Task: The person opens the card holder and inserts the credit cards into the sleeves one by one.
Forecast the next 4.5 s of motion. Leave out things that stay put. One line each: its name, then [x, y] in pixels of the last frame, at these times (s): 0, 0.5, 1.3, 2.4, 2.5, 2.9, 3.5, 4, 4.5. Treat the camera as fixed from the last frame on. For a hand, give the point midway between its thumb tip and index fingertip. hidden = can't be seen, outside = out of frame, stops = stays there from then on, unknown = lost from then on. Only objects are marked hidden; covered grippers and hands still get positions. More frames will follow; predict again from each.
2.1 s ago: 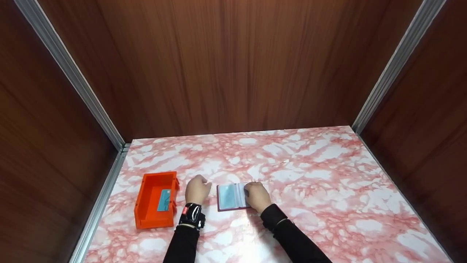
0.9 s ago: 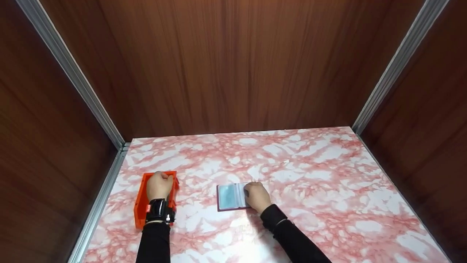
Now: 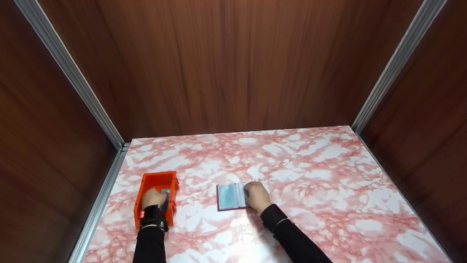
teal credit card: [165, 199] [165, 198] [165, 198] [164, 188] [164, 187] [160, 177] [176, 168] [194, 171] [210, 179]
left hand: [167, 194] [168, 195] [167, 195] [162, 185] [162, 184] [160, 176] [173, 163] [190, 167] [206, 175]

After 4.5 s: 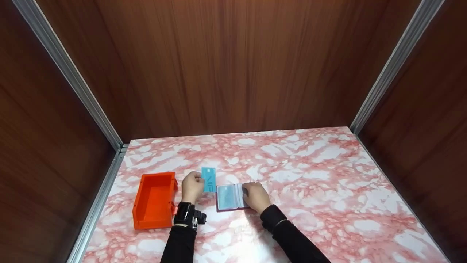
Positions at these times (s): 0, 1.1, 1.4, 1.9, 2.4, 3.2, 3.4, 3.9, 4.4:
teal credit card: [209, 180] [229, 188] [231, 189] [233, 189] [234, 188] [242, 190] [242, 192] [241, 194] [239, 194]
left hand: [205, 176] [225, 185] [229, 185] [230, 186] [229, 184] [220, 192] stops

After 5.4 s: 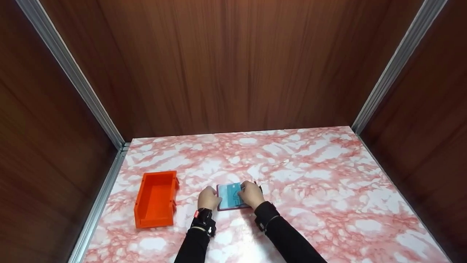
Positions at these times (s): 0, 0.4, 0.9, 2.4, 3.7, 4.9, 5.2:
right hand: [244, 188] [242, 190] [239, 190] [244, 182] [262, 183] [271, 187] [271, 188]

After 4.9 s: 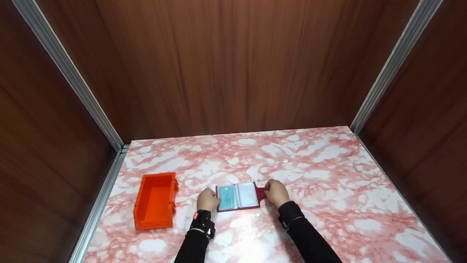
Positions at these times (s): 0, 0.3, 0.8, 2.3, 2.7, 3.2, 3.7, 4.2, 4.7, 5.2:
teal credit card: [226, 197] [226, 197] [226, 197] [229, 194] [231, 193] [246, 192] hidden hidden hidden hidden
red card holder with clear sleeves: [238, 197] [238, 196] [238, 196] [240, 195] [242, 195] [247, 193] stops
left hand: [222, 195] [221, 195] [221, 195] [224, 189] [229, 186] [242, 188] [246, 192] stops

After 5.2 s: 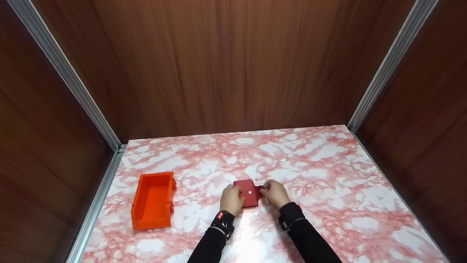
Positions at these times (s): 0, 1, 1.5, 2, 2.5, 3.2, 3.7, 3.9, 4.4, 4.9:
right hand: [266, 188] [258, 188] [256, 189] stops

